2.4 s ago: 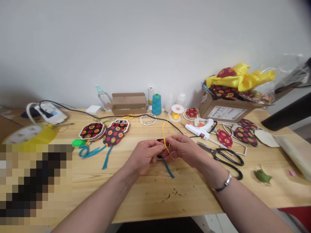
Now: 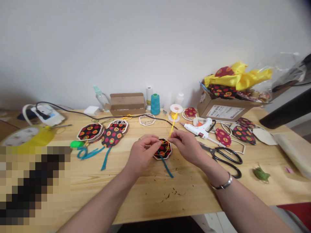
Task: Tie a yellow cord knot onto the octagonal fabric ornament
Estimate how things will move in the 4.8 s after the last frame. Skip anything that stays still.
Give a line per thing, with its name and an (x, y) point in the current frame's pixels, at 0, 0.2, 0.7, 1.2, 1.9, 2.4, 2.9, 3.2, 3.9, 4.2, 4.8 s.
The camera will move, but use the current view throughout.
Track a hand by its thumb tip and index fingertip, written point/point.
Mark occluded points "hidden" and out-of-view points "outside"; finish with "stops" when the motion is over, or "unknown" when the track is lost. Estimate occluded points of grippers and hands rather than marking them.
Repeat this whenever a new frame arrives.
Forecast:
yellow cord: (169, 139) (168, 140) (168, 140) (167, 140) (166, 142) (167, 143) (166, 143) (166, 143) (166, 144) (163, 142) (163, 141)
left hand: (162, 142)/(162, 144) (165, 147)/(166, 147) (168, 152)/(170, 155) (164, 148)/(165, 138) (166, 147)/(166, 150) (167, 149)/(166, 151) (165, 149)/(165, 150) (165, 148)/(165, 150) (165, 148)/(164, 150) (162, 143)/(162, 147) (163, 144)/(163, 146)
right hand: (170, 139)/(172, 143) (170, 138)/(172, 143) (167, 141)/(171, 145) (167, 142)/(170, 147) (166, 145)/(169, 148) (166, 146)/(169, 148) (164, 146)/(168, 148) (166, 146)/(169, 148) (165, 145)/(168, 149) (167, 143)/(169, 149) (162, 144)/(167, 152)

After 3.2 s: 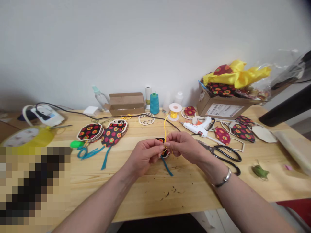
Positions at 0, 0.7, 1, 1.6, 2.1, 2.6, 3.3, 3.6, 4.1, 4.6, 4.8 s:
left hand: (164, 147)/(164, 148) (164, 146)/(163, 148) (161, 142)/(161, 146) (162, 143)/(163, 145) (161, 142)/(162, 145) (161, 142)/(161, 145) (161, 140)/(161, 142) (161, 141)/(163, 142) (162, 142)/(164, 144) (161, 141)/(162, 144) (160, 140)/(160, 142)
right hand: (164, 144)/(168, 146) (164, 144)/(167, 147) (166, 141)/(168, 147) (161, 143)/(166, 151) (162, 148)/(160, 152) (165, 149)/(164, 151) (162, 146)/(162, 146) (163, 140)/(165, 149) (164, 142)/(168, 150) (164, 142)/(167, 149) (166, 141)/(165, 147)

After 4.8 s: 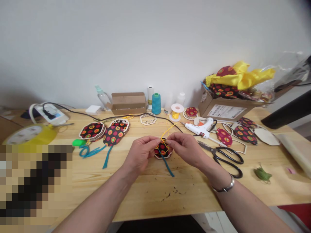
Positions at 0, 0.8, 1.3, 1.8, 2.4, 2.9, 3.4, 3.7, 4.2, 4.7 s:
yellow cord: (163, 138) (162, 138) (161, 137) (165, 138) stops
left hand: (162, 140)/(162, 142) (163, 140)/(164, 141) (160, 139)/(160, 143) (165, 142)/(166, 145) (167, 145)/(169, 147) (166, 143)/(168, 147) (163, 141)/(165, 144) (162, 142)/(163, 143) (166, 149)/(169, 149) (163, 144)/(164, 139)
right hand: (168, 141)/(167, 147) (163, 152)/(162, 154) (161, 155)/(160, 155) (164, 139)/(164, 144) (166, 140)/(168, 145) (167, 143)/(167, 145) (169, 140)/(169, 145) (172, 138)/(171, 142) (168, 138)/(171, 143) (167, 141)/(170, 146)

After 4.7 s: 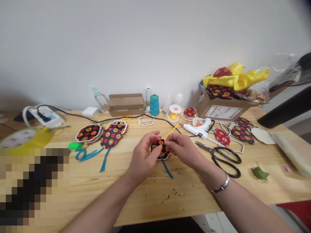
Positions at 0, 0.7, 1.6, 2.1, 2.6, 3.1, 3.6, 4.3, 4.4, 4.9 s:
left hand: (162, 146)/(162, 141) (165, 147)/(165, 150) (162, 143)/(163, 146) (161, 141)/(162, 143) (160, 141)/(160, 142) (163, 143)/(165, 145) (165, 145)/(166, 149) (164, 145)/(166, 148) (165, 146)/(166, 148) (167, 147)/(167, 151)
right hand: (166, 143)/(169, 147) (166, 145)/(167, 149) (167, 143)/(165, 145) (164, 144)/(163, 148) (161, 157)/(159, 159) (163, 139)/(162, 145) (164, 140)/(166, 147) (164, 142)/(166, 146) (164, 144)/(166, 146) (166, 142)/(169, 145)

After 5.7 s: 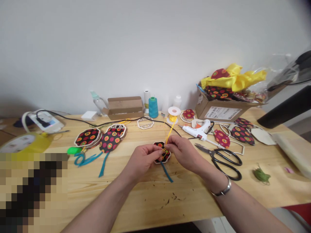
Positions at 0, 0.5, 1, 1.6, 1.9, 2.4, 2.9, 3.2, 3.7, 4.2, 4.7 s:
left hand: (164, 152)/(166, 153) (164, 150)/(163, 156) (165, 152)/(165, 152) (163, 158)/(169, 151) (163, 159)/(166, 154) (158, 150)/(159, 140) (161, 154)/(160, 136) (163, 153)/(166, 147) (161, 152)/(167, 151) (164, 155)/(167, 148) (164, 150)/(167, 151)

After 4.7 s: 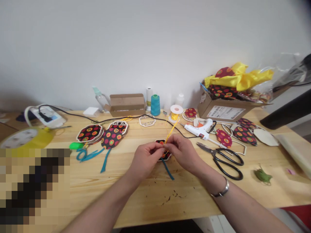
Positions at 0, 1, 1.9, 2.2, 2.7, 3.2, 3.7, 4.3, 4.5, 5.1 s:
left hand: (166, 148)/(169, 149) (166, 148)/(166, 152) (165, 146)/(165, 150) (165, 147)/(166, 149) (166, 150)/(166, 152) (162, 144)/(163, 146) (162, 144)/(163, 143) (163, 144)/(162, 143) (162, 144)/(161, 142) (166, 148)/(168, 151)
right hand: (166, 144)/(167, 148) (163, 145)/(167, 148) (166, 146)/(166, 150) (166, 146)/(167, 149) (167, 149)/(167, 152) (168, 145)/(168, 149) (163, 154)/(161, 157) (165, 156)/(163, 158) (164, 153)/(165, 156) (164, 140)/(166, 146)

